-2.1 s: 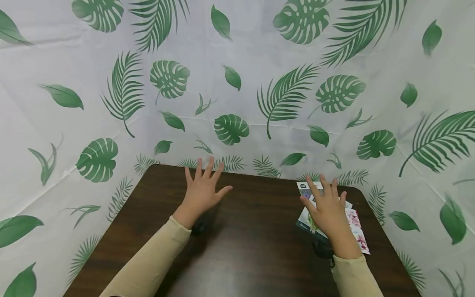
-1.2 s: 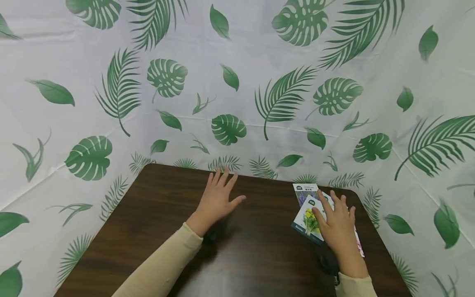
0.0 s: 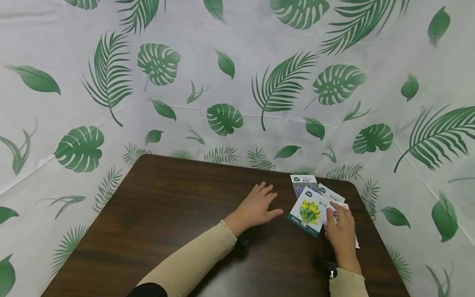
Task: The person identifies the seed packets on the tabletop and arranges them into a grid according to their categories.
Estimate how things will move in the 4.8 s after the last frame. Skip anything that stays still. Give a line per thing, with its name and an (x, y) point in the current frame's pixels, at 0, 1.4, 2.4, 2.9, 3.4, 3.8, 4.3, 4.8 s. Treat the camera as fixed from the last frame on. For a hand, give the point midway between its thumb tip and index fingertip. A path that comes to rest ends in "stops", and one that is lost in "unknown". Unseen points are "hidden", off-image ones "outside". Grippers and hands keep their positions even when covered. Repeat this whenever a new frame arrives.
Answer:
yellow flower seed packet: (309, 212) (305, 214) (293, 214) (292, 214) (285, 213) (279, 209) (265, 204) (253, 201)
left hand: (282, 202) (310, 223) (302, 222) (301, 222) (297, 220) (290, 217) (276, 211) (265, 207)
right hand: (332, 205) (328, 216) (329, 215) (328, 216) (325, 215) stops

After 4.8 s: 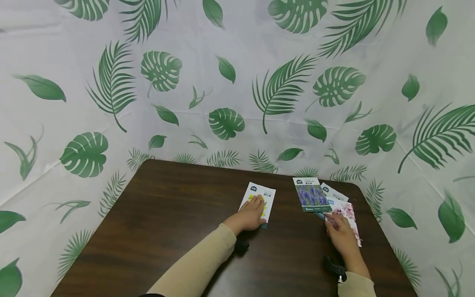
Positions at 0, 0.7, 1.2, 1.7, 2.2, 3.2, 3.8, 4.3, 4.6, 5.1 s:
yellow flower seed packet: (256, 204) (247, 201) (236, 195) (225, 192) (213, 188) (204, 185) stops
left hand: (267, 210) (258, 206) (248, 200) (237, 195) (224, 191) (215, 187) stops
right hand: (327, 218) (327, 218) (327, 218) (328, 218) (328, 218) (328, 218) (327, 218) (329, 217) (333, 215) (323, 205)

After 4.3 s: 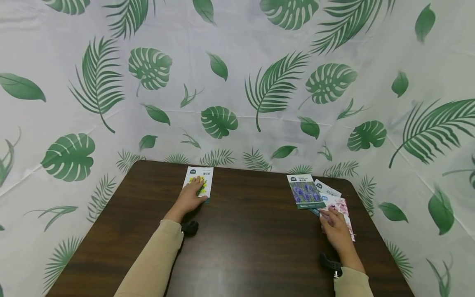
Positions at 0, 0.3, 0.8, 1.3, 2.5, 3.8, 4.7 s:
lavender seed packet: (305, 191) (305, 191) (305, 191) (305, 191) (303, 191) (297, 196) (291, 198)
right hand: (323, 214) (327, 211) (317, 202) (308, 196) (298, 204) (293, 205) (286, 206)

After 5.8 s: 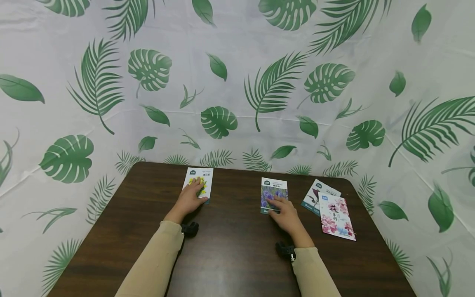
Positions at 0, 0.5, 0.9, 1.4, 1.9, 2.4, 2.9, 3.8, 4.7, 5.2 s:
lavender seed packet: (275, 196) (263, 195) (257, 192) (246, 189) (232, 189) (233, 186) stops
right hand: (270, 204) (259, 202) (253, 199) (242, 196) (230, 198) (231, 196) (231, 195) (235, 191) (294, 186) (334, 202)

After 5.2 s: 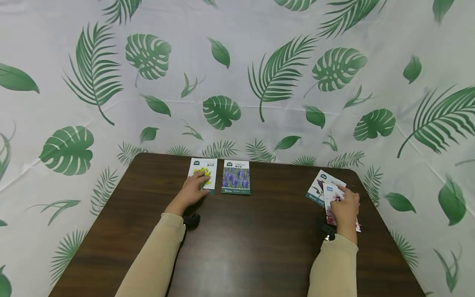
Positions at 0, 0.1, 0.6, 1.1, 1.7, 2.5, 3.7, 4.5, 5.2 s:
pink blossom seed packet: (341, 206) (342, 207) (340, 206) (335, 204) (329, 202) (320, 200) (292, 196) (272, 197) (268, 204)
magenta flower seed packet: (325, 190) (325, 190) (325, 190) (323, 188) (321, 186) (318, 185) (312, 184) stops
right hand: (339, 195) (342, 198) (344, 205) (341, 205) (337, 200) (327, 197) (295, 192) (268, 190) (263, 196)

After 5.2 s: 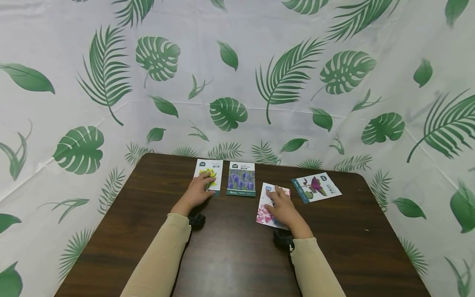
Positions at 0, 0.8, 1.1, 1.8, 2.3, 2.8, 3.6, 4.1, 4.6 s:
pink blossom seed packet: (274, 206) (269, 216) (266, 219) (252, 226) (236, 227) (216, 229) (207, 229) stops
right hand: (269, 199) (262, 208) (259, 211) (246, 217) (232, 218) (215, 220) (209, 226) stops

